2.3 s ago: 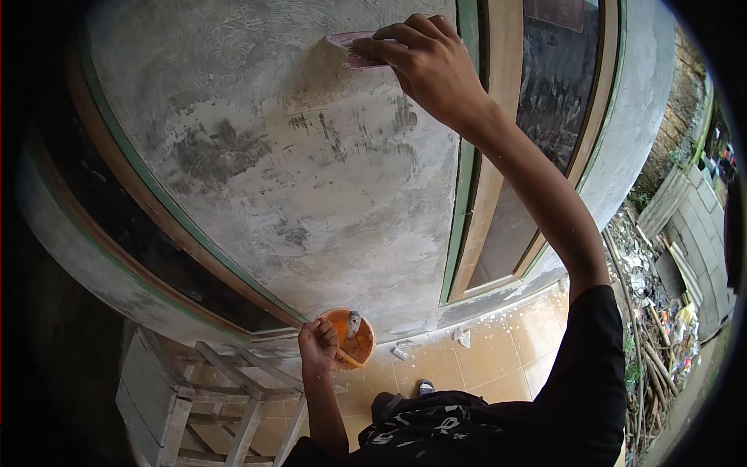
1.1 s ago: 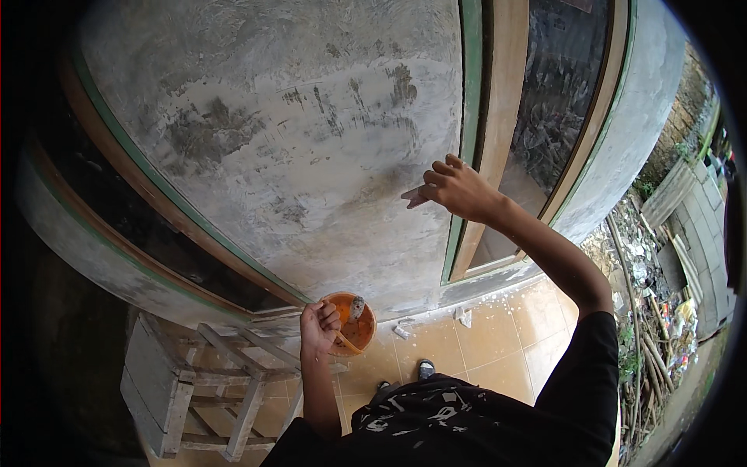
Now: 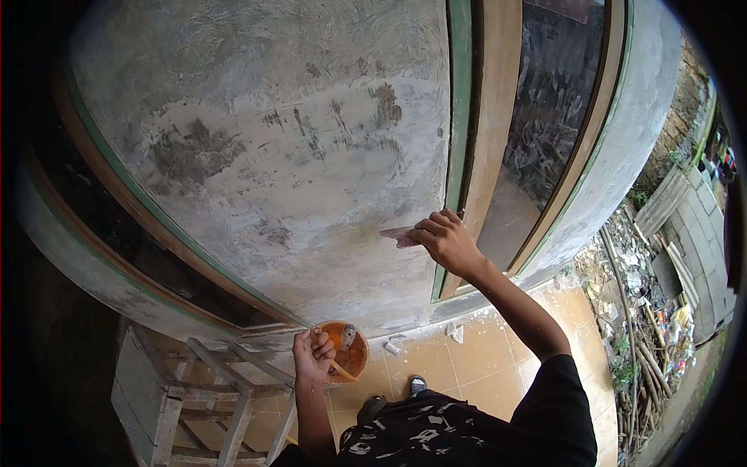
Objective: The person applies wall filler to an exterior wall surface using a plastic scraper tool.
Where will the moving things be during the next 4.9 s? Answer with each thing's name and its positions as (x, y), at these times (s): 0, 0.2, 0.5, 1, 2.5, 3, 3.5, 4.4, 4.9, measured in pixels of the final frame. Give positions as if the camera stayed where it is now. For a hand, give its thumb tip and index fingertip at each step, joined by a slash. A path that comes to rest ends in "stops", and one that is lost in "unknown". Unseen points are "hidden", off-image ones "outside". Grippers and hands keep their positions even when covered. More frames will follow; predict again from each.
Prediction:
red plastic scraper: (403, 236) (385, 218) (371, 195) (346, 113) (261, 82) (340, 248) (259, 124) (279, 179) (273, 177)
orange bucket with a tool inside: (341, 351) (337, 351) (337, 352) (333, 350) (323, 359) (318, 364) (308, 360) (293, 370) (288, 366)
left hand: (307, 329)/(316, 334) (304, 331)/(314, 336) (304, 333)/(315, 336) (303, 331)/(314, 335) (294, 338)/(302, 343) (292, 341)/(297, 348) (279, 340)/(285, 345) (267, 349)/(273, 355) (263, 342)/(268, 348)
right hand: (422, 240)/(413, 234) (409, 222)/(397, 216) (390, 195)/(379, 192) (370, 143)/(342, 122) (291, 99)/(271, 83) (352, 254)/(345, 248) (283, 145)/(253, 128) (303, 204)/(275, 185) (296, 166)/(282, 166)

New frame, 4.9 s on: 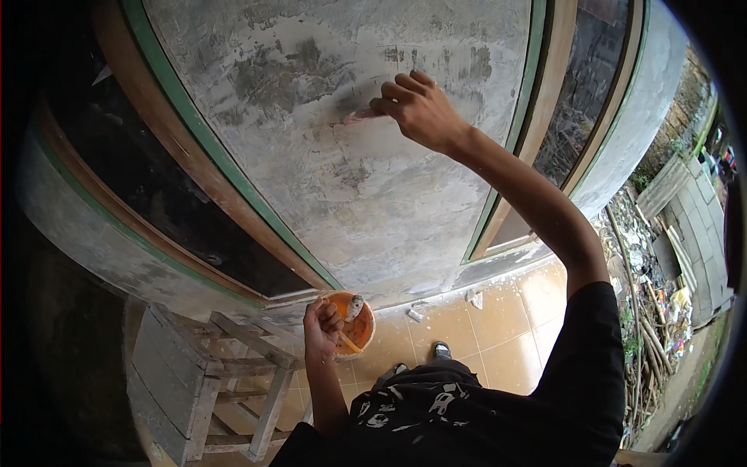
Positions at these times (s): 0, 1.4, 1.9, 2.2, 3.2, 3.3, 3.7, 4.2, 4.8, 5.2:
red plastic scraper: (365, 114) (382, 258) (380, 296) (356, 306) (386, 281) (387, 280) (384, 277) (375, 312) (364, 316) (401, 304)
orange bucket with a tool inside: (348, 323) (330, 293) (332, 295) (326, 296) (312, 296) (314, 298) (326, 304) (327, 305) (326, 305) (311, 304)
left hand: (319, 299)/(324, 306) (295, 267)/(302, 274) (293, 260)/(301, 268) (297, 258)/(303, 267) (276, 267)/(281, 275) (276, 269)/(282, 277) (289, 276)/(294, 285) (291, 274)/(297, 282) (296, 269)/(301, 277) (281, 269)/(285, 277)
right hand: (391, 106)/(377, 104) (393, 269)/(390, 270) (399, 295)/(392, 288) (377, 305)/(364, 296) (402, 286)/(398, 283) (402, 287)/(398, 286) (400, 284)/(397, 284) (398, 307)/(383, 300) (388, 311)/(371, 305) (417, 302)/(406, 298)

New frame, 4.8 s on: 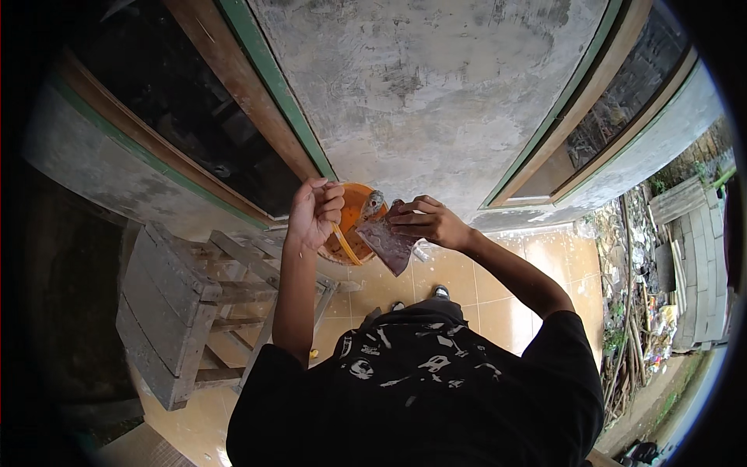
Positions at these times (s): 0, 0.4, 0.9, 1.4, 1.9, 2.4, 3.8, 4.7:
red plastic scraper: (389, 241) (425, 235) (414, 212) (419, 207) (414, 192) (412, 196) (412, 227) (454, 228)
orange bucket with a tool inside: (350, 223) (332, 220) (338, 216) (348, 227) (348, 226) (349, 227) (336, 218) (337, 235)
left hand: (322, 178)/(327, 188) (303, 178)/(306, 187) (304, 179)/(305, 188) (318, 189)/(319, 198) (317, 188)/(320, 196) (319, 187)/(322, 196) (303, 182)/(303, 193) (310, 208)/(309, 221)
right hand: (415, 238)/(398, 229) (443, 235)/(431, 229) (425, 226)/(421, 226) (433, 219)/(428, 218) (424, 210)/(419, 211) (422, 211)/(418, 213) (435, 230)/(428, 223) (460, 231)/(457, 237)

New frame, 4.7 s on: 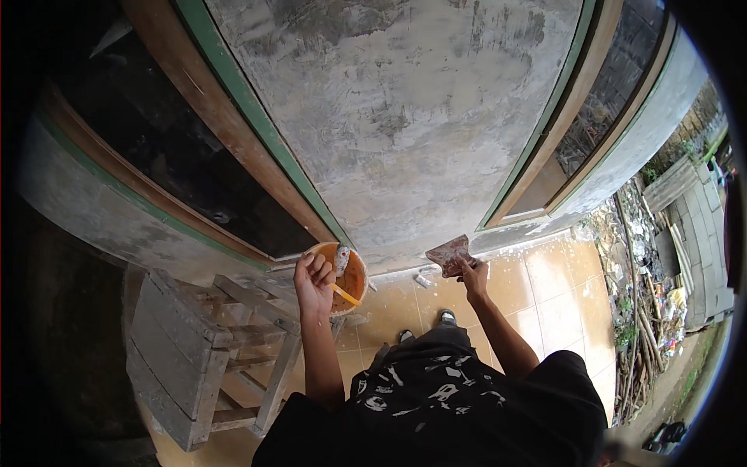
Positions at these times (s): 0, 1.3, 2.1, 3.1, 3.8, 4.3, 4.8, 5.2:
red plastic scraper: (452, 256) (506, 204) (467, 12) (429, 64) (455, 190) (441, 242) (386, 252) (366, 239)
orange bucket with a tool inside: (338, 278) (373, 260) (389, 264) (376, 277) (361, 287) (361, 302) (342, 308) (321, 309)
left hand: (310, 254)/(310, 267) (341, 233)/(343, 241) (354, 239)/(356, 250) (339, 255)/(345, 260) (323, 268)/(325, 279) (325, 291)/(331, 297) (310, 303)/(318, 306) (290, 300)/(300, 298)
right hand: (458, 258)/(455, 264) (514, 215)/(509, 218) (482, 48)/(464, 24) (445, 95)/(427, 72) (472, 187)/(465, 189) (453, 247)/(446, 245) (391, 257)/(390, 257) (364, 241)/(361, 243)

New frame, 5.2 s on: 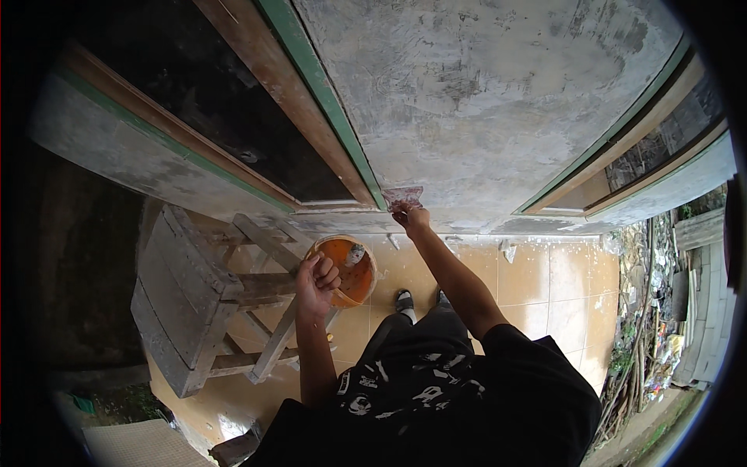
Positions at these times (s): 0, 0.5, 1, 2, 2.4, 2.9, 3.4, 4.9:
red plastic scraper: (404, 198) (401, 180) (399, 152) (397, 156) (399, 182) (402, 188) (400, 150) (402, 157)
orange bucket with a tool inside: (345, 271) (326, 256) (328, 253) (322, 251) (319, 254) (314, 252) (323, 248) (331, 246)
left hand: (314, 257)/(325, 256) (297, 236)/(304, 242) (299, 230)/(307, 236) (286, 231)/(295, 234) (283, 231)/(292, 234) (280, 231)/(288, 235) (291, 227)/(300, 229) (299, 222)/(306, 228)
right hand: (401, 201)/(397, 202) (398, 175)/(396, 176) (400, 163)/(394, 164) (392, 171)/(388, 170) (398, 190)/(397, 192) (397, 183)/(394, 184) (398, 162)/(393, 163) (401, 166)/(396, 167)

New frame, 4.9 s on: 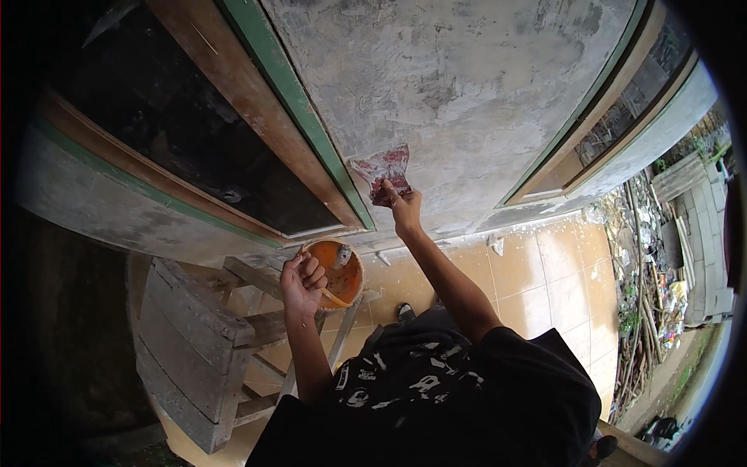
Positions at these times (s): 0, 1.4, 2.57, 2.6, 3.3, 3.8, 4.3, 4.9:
red plastic scraper: (385, 174) (378, 186) (379, 144) (382, 144) (410, 231) (383, 272) (363, 279) (402, 258)
orange bucket with a tool inside: (334, 273) (325, 278) (336, 276) (336, 276) (338, 274) (330, 263) (328, 268) (318, 263)
left hand: (297, 255)/(305, 260) (291, 258)/(299, 261) (299, 254)/(307, 258) (299, 254)/(307, 259) (304, 250)/(314, 255) (291, 231)/(300, 238) (294, 235)/(296, 240) (288, 237)/(286, 242)
right hand: (386, 182)/(380, 184) (378, 188)/(373, 191) (386, 161)/(378, 165) (387, 159)/(379, 163) (420, 246)/(413, 249) (408, 268)/(393, 258) (387, 274)/(371, 267) (429, 256)/(410, 251)

